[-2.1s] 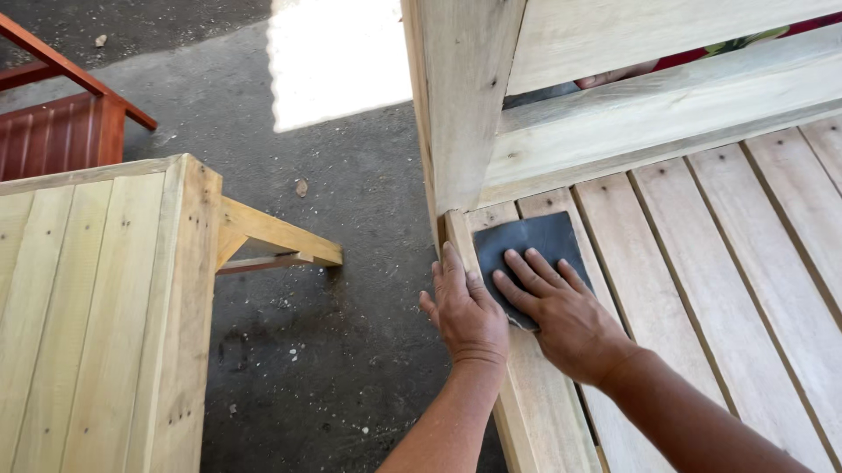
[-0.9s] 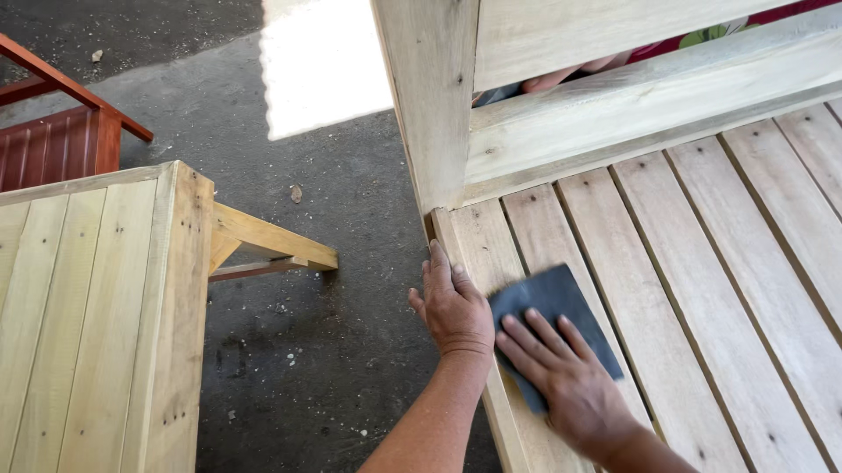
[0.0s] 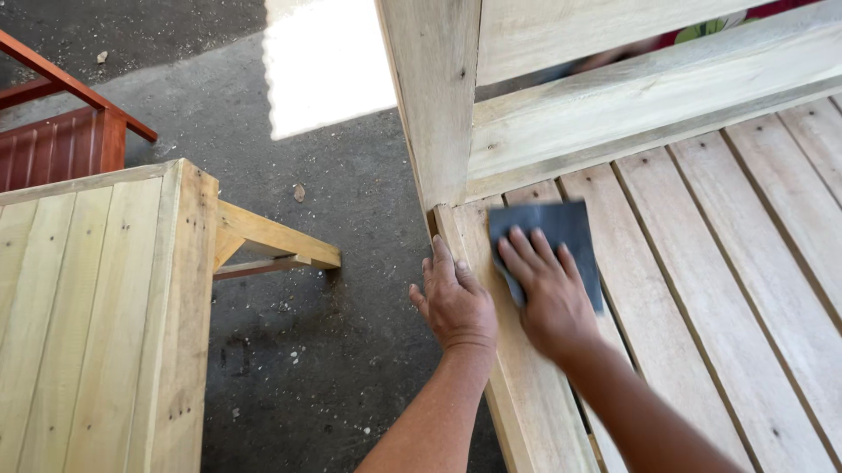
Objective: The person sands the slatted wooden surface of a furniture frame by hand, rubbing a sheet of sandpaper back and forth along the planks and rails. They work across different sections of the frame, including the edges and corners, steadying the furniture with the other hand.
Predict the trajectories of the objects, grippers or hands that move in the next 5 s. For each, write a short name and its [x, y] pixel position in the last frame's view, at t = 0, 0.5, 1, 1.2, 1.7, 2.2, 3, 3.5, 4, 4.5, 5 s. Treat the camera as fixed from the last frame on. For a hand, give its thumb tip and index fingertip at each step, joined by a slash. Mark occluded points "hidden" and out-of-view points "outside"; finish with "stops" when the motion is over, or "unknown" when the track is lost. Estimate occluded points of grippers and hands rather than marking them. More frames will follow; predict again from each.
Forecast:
dark gray sandpaper sheet: [545, 255] [513, 240] [514, 241] [555, 328] [554, 331] [532, 274] [560, 315] [560, 285] [562, 283] [570, 304] [563, 282]
left hand: [460, 262]/[435, 239] [458, 262]/[437, 240] [456, 262]/[437, 240] [458, 261]/[437, 237] [459, 262]/[438, 238] [457, 261]/[437, 239] [471, 264]/[438, 230] [482, 273]/[453, 227] stops
right hand: [532, 292]/[502, 238] [492, 281]/[468, 233] [491, 288]/[468, 239] [536, 382]/[491, 319] [547, 381]/[499, 322] [512, 325]/[486, 259] [555, 365]/[514, 292] [539, 323]/[519, 259] [555, 324]/[520, 261] [557, 339]/[524, 276] [549, 315]/[521, 257]

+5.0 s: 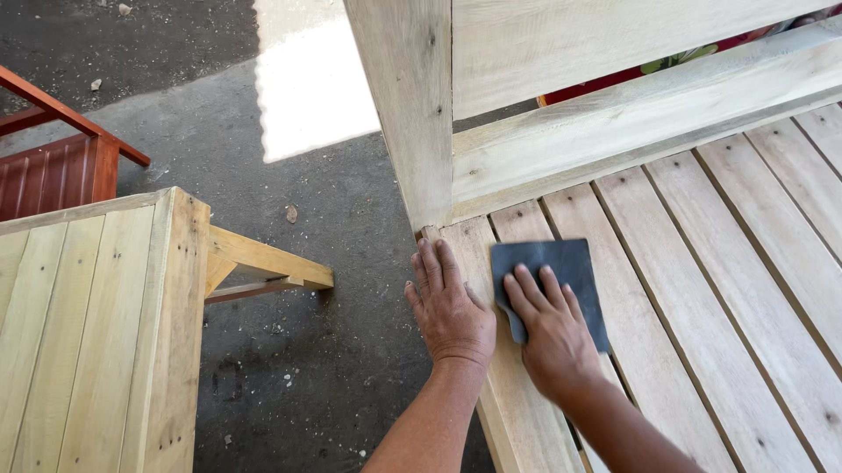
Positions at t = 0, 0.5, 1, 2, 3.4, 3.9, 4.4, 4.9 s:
dark gray sandpaper sheet: [549, 293] [547, 282] [550, 280] [543, 338] [568, 439] outside [575, 438] [503, 254]
left hand: [467, 282]/[437, 238] [467, 280]/[437, 239] [465, 279]/[437, 238] [453, 279]/[422, 248] [455, 298]/[428, 268] [458, 298]/[433, 268] [455, 301]/[430, 272] [460, 310]/[434, 284]
right hand: [536, 325]/[507, 269] [536, 316]/[507, 266] [536, 309]/[507, 260] [540, 394]/[482, 332] outside/[511, 422] outside/[522, 449] outside/[506, 416] [483, 299]/[458, 257]

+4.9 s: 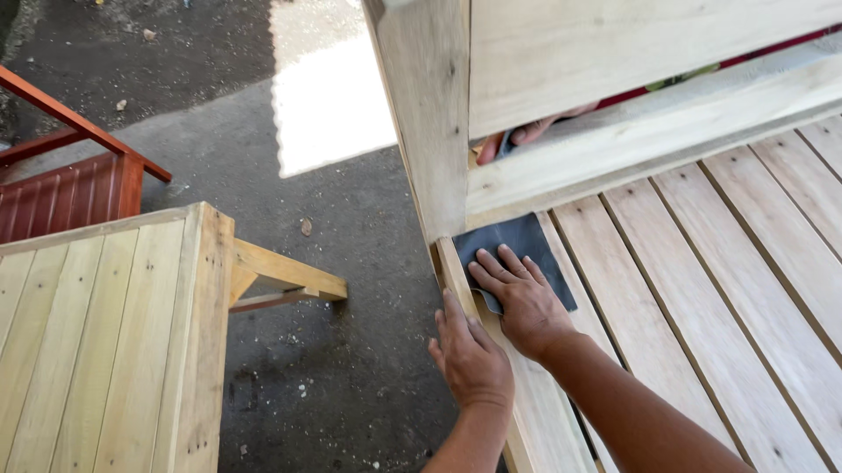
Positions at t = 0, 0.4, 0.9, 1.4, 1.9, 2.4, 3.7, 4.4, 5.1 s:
dark gray sandpaper sheet: [513, 263] [522, 297] [530, 397] [481, 278] [542, 444] outside outside outside outside
left hand: [471, 318]/[445, 293] [465, 314]/[443, 288] [465, 305]/[452, 283] [467, 301]/[463, 291] [467, 324]/[460, 301] [468, 331]/[461, 311] [483, 367]/[468, 344] [485, 371]/[470, 348] [497, 404]/[490, 397]
right hand: [494, 307]/[469, 266] [500, 336]/[478, 292] [514, 431]/[506, 382] [459, 287]/[450, 258] [523, 470]/[509, 420] outside outside/[528, 472] outside outside

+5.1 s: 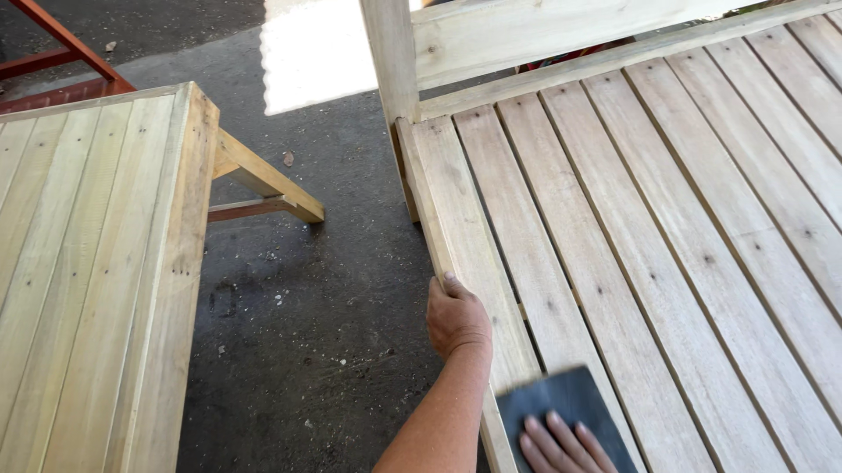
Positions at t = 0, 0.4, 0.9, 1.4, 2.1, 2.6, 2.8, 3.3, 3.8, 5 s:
dark gray sandpaper sheet: [563, 427] [537, 314] [531, 297] [535, 285] [558, 312] [562, 301] [569, 411] [550, 404] [544, 379] [518, 274]
left hand: [448, 274]/[446, 281] [450, 270]/[437, 284] [460, 276]/[416, 261] [477, 285]/[453, 252] [478, 286]/[452, 250] [479, 286]/[452, 249] [482, 283]/[454, 248] [489, 274]/[458, 253] [485, 276]/[457, 254] [482, 267]/[453, 233]
right hand: [526, 462]/[513, 420] [514, 356]/[502, 306] [506, 332]/[497, 286] [521, 320]/[500, 268] [526, 350]/[514, 295] [525, 333]/[526, 289] [534, 437]/[524, 394] [515, 442]/[501, 386] [508, 420]/[494, 363] [492, 315]/[480, 261]

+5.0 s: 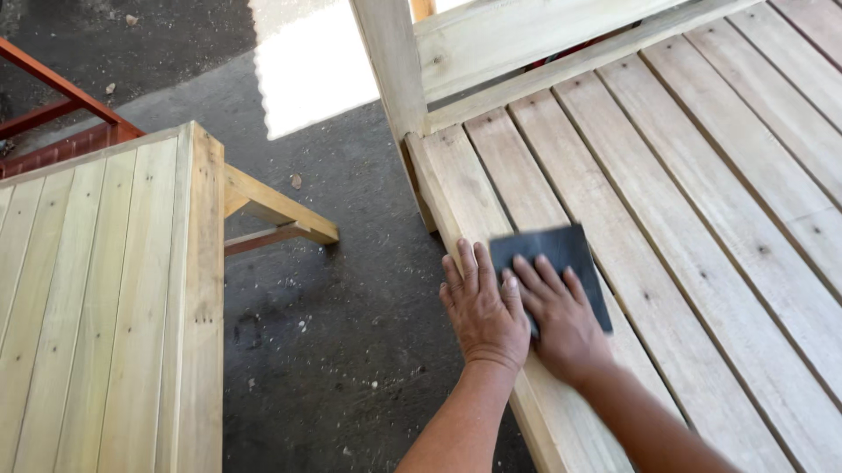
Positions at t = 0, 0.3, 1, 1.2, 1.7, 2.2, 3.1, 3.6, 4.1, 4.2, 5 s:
dark gray sandpaper sheet: [549, 279] [608, 428] outside [618, 449] [615, 452] outside [510, 226] [484, 180] [554, 307] [579, 355] outside
left hand: [510, 276]/[475, 243] [516, 279]/[486, 241] [558, 334]/[530, 287] [564, 349]/[535, 301] [556, 339]/[527, 296] [571, 355]/[534, 304] [504, 206]/[493, 161] [503, 187]/[488, 142] [556, 284]/[537, 229] [567, 310]/[546, 252] [595, 370]/[573, 307]
right hand: [525, 324]/[507, 269] [564, 470]/[548, 418] outside/[584, 472] outside/[572, 440] outside/[559, 437] outside [466, 265]/[461, 228] [436, 227]/[446, 178] [511, 349]/[507, 287] [533, 406]/[524, 331] outside/[581, 447]

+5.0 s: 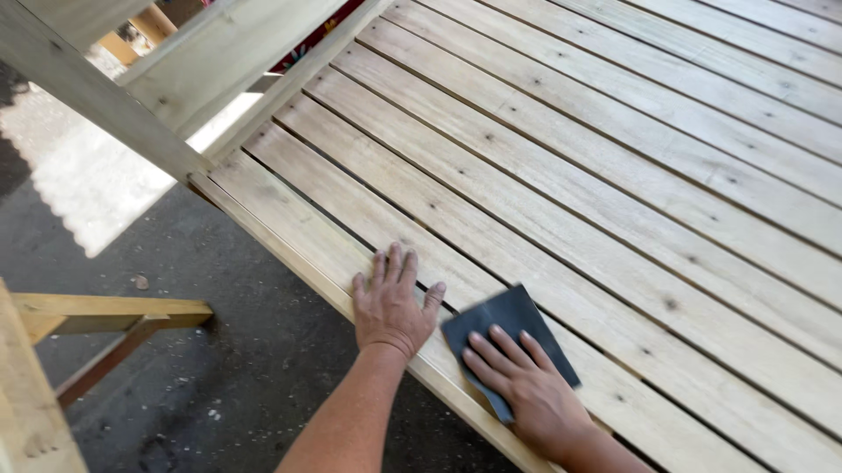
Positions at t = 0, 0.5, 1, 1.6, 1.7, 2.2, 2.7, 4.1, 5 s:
dark gray sandpaper sheet: [510, 351] [554, 387] [503, 330] [449, 276] [473, 300] [472, 318] [515, 385] [530, 381] outside
left hand: [440, 284]/[407, 249] [437, 286]/[414, 253] [477, 374]/[486, 307] [453, 310]/[480, 269] [476, 327]/[498, 287] [482, 349]/[515, 323] [503, 423]/[547, 423] [556, 428]/[557, 400] outside
right hand: [505, 401]/[462, 348] [530, 442]/[510, 394] [489, 361]/[477, 332] outside outside outside outside outside outside

